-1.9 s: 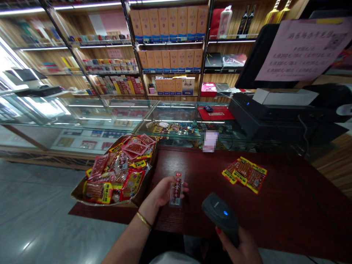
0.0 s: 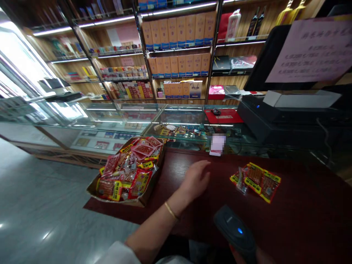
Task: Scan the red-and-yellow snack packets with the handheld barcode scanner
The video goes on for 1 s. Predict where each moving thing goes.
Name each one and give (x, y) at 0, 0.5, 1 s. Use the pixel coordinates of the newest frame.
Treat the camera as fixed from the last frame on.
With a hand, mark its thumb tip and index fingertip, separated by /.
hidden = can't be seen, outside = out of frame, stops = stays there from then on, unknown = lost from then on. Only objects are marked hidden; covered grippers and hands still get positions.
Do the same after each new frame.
red snack packet with yellow label: (140, 183) (139, 180) (178, 178)
left hand: (208, 175)/(211, 163) (137, 184)/(131, 172) (179, 175)/(178, 171)

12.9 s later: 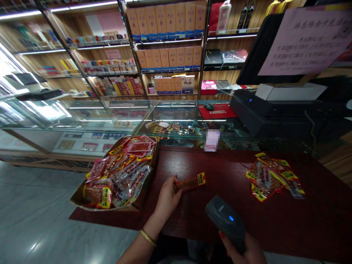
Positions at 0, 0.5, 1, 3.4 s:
long red-and-yellow snack packet: (190, 183) (184, 174) (184, 174) (235, 179)
left hand: (183, 189)/(180, 184) (176, 177)/(175, 174) (176, 177)/(175, 175) (182, 187)/(186, 183)

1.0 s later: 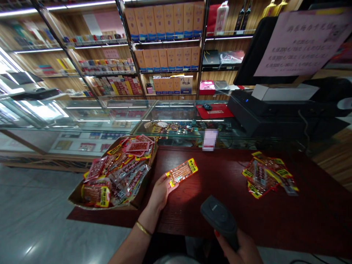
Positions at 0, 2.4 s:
long red-and-yellow snack packet: (182, 172) (231, 177)
left hand: (175, 176)/(174, 174) (180, 186)/(184, 182)
right hand: (216, 232)/(215, 229) (220, 227)/(224, 240)

